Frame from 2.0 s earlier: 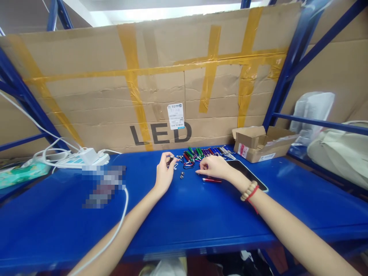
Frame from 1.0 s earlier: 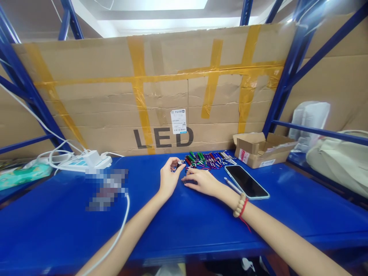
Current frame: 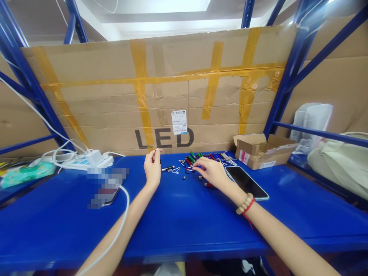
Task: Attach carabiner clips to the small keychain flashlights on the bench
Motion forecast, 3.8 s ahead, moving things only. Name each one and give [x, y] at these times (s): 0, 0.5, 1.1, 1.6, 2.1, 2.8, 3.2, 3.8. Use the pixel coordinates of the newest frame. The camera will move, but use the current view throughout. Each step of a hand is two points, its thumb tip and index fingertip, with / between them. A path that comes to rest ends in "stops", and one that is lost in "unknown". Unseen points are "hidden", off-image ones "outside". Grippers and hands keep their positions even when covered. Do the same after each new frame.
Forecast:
black mini flashlight body: [161, 159] [163, 159] [181, 173] [183, 178] [182, 178] [184, 179] [186, 179] [187, 182]
left hand: [159, 149]/[162, 151] [172, 155]/[170, 155] [189, 174]/[184, 176] [191, 177]/[186, 179] [194, 181]/[186, 183] [194, 180]/[186, 186] stops
right hand: [194, 167]/[194, 168] [198, 161]/[197, 162] [193, 169]/[191, 171] [197, 170]/[196, 171] [196, 172]/[196, 174] [200, 170]/[198, 171] [199, 173]/[198, 174] [199, 174]/[198, 175]

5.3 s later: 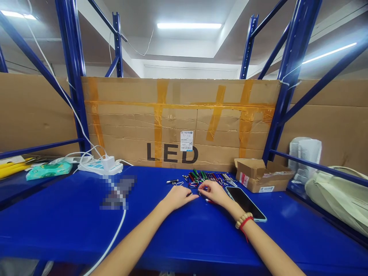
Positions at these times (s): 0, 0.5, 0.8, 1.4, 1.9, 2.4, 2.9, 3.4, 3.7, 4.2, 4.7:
black mini flashlight body: [189, 194] [188, 190] [190, 190] [190, 192] [187, 184] [187, 187] [187, 189] [189, 192] stops
left hand: [198, 196]/[188, 201] [195, 190]/[188, 195] [195, 190]/[188, 195] [195, 191]/[189, 199] [191, 183]/[190, 187] [186, 177]/[185, 183] [194, 187]/[190, 192] [196, 191]/[192, 196] stops
right hand: [200, 189]/[199, 190] [199, 190]/[199, 191] [199, 190]/[199, 191] [200, 188]/[200, 189] [198, 183]/[198, 185] [198, 189]/[197, 185] [196, 192]/[195, 189] [197, 195]/[196, 194] stops

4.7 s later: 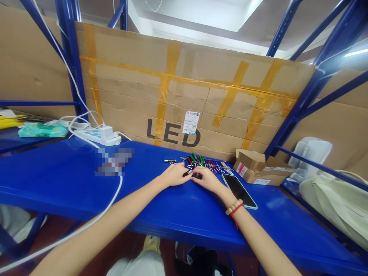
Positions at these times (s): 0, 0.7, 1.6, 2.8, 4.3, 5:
left hand: [191, 173]/[186, 176] [190, 172]/[189, 172] [186, 170]/[183, 177] [188, 176]/[187, 182] [185, 173]/[183, 179] [185, 181]/[184, 184]
right hand: [192, 177]/[191, 177] [192, 172]/[189, 170] [189, 167]/[187, 168] [185, 174]/[189, 182] [187, 170]/[187, 172] [187, 176]/[192, 187]

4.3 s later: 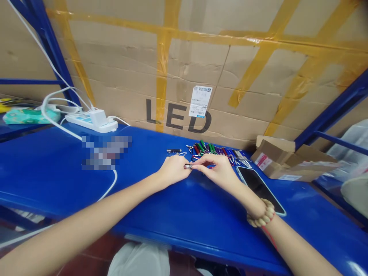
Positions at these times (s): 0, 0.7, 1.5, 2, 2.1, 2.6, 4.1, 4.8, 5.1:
black mini flashlight body: [186, 166] [189, 174] [176, 151] [170, 144] [168, 142] [175, 143] [165, 140] [169, 143] [170, 143]
small silver button battery: [190, 166] hidden hidden [182, 166] stops
left hand: [189, 167]/[187, 174] [190, 176]/[188, 178] [184, 148]/[178, 158] [179, 141]/[171, 149] [177, 139]/[170, 147] [184, 139]/[177, 149] [170, 143]/[167, 141] [177, 146]/[173, 145] [177, 143]/[176, 145]
right hand: [192, 166]/[192, 167] [192, 173]/[198, 187] [211, 153]/[217, 166] [204, 166]/[214, 176] [203, 163]/[209, 172] [173, 194]/[168, 172] [216, 156]/[214, 158] [204, 164]/[207, 170] [198, 176]/[197, 167]

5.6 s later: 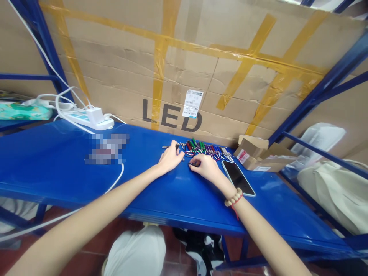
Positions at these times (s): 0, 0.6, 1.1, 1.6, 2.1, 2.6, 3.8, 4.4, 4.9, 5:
black mini flashlight body: [177, 150] [182, 157] [183, 160] [186, 168] [185, 169] [182, 156] [178, 151] [184, 160] stops
left hand: [181, 151]/[179, 149] [185, 157]/[182, 161] [185, 161]/[182, 169] [186, 170]/[185, 171] [186, 169]/[184, 171] [186, 151]/[182, 164] [183, 147]/[177, 156] [188, 157]/[181, 168] stops
right hand: [191, 165]/[191, 165] [190, 162]/[189, 159] [186, 158]/[186, 159] [188, 166]/[191, 174] [185, 167]/[191, 177] [201, 148]/[203, 161] [193, 160]/[194, 158] [201, 149]/[198, 144] stops

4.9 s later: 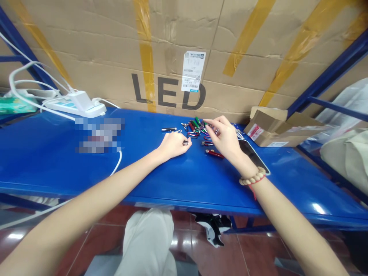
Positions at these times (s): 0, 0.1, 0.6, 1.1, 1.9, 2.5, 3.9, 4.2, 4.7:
black mini flashlight body: [185, 143] [185, 142] [184, 142] [186, 141] [187, 154] [188, 155] [184, 142] [184, 139] hidden
left hand: [189, 139]/[183, 150] [189, 139]/[183, 150] [188, 140]/[183, 149] [187, 142]/[185, 147] [189, 156]/[184, 159] [189, 159]/[185, 159] [188, 145]/[185, 152] [190, 141]/[182, 146] [200, 153]/[206, 144]
right hand: [207, 126]/[202, 121] [208, 125]/[202, 120] [201, 136]/[195, 134] [190, 140]/[188, 136] [191, 153]/[197, 161] [189, 156]/[194, 165] [193, 142]/[195, 150] [195, 139]/[198, 147] [193, 138]/[191, 139]

